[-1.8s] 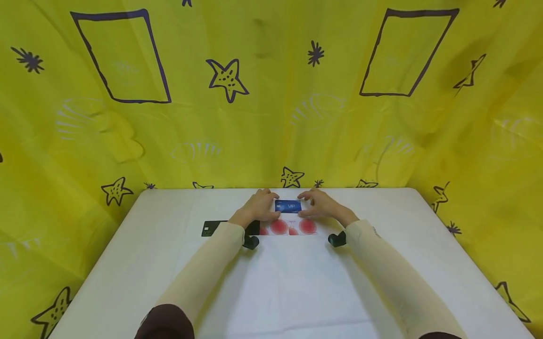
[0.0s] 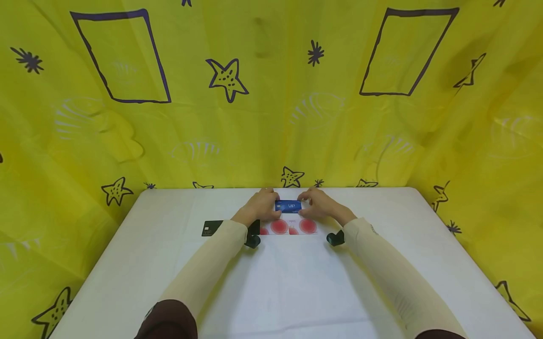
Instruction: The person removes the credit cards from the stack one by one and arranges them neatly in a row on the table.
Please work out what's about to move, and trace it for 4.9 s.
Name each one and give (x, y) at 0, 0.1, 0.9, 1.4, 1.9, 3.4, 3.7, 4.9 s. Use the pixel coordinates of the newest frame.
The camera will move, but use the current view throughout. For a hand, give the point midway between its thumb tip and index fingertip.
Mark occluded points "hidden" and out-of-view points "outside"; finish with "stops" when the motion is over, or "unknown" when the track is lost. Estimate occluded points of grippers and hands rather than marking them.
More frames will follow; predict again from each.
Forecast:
blue credit card: (288, 205) (288, 206) (288, 204) (289, 203) (294, 203) (322, 211) (329, 214) (332, 221)
left hand: (284, 209) (284, 208) (283, 208) (285, 207) (290, 207) (317, 214) (323, 216) (327, 225)
right hand: (301, 208) (301, 208) (301, 207) (303, 206) (309, 206) (338, 214) (345, 216) (348, 224)

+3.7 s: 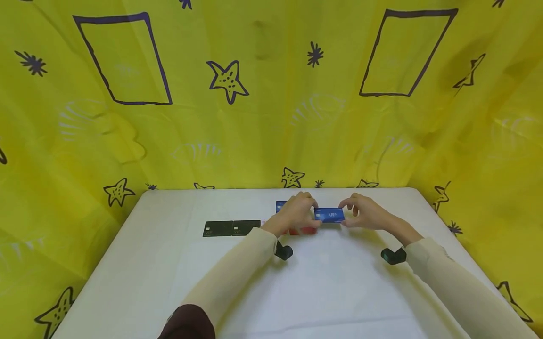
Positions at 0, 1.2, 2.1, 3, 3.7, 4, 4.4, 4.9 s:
blue credit card: (329, 215) (332, 222) (331, 224) stops
left hand: (323, 217) (327, 225) stops

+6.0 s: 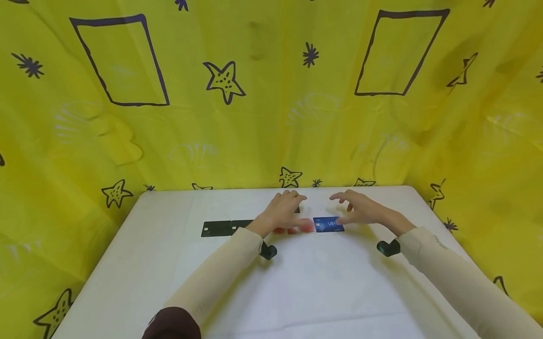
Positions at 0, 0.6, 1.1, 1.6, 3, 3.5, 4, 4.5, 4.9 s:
left hand: (313, 211) (298, 207) (290, 207) (285, 207) (283, 211) (283, 210) (283, 211) (285, 208) (287, 204)
right hand: (337, 212) (317, 205) (307, 203) (300, 206) (298, 210) (298, 211) (298, 210) (302, 206) (304, 203)

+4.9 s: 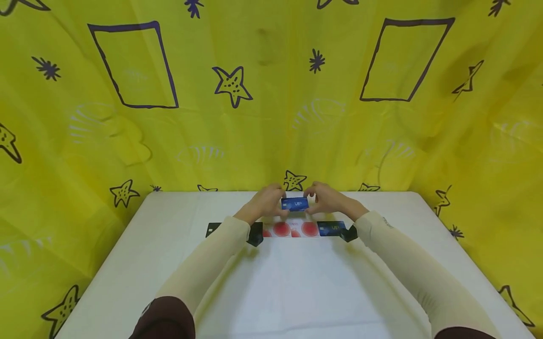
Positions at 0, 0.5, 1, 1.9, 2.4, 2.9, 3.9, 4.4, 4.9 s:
blue credit card: (294, 203) (300, 203) (313, 205) (335, 212) (344, 216) (352, 220) (360, 224) stops
left hand: (291, 207) (296, 207) (309, 208) (331, 216) (340, 221) (347, 225) (356, 228) stops
right hand: (309, 206) (314, 206) (327, 207) (350, 215) (359, 219) (367, 223) (376, 227) stops

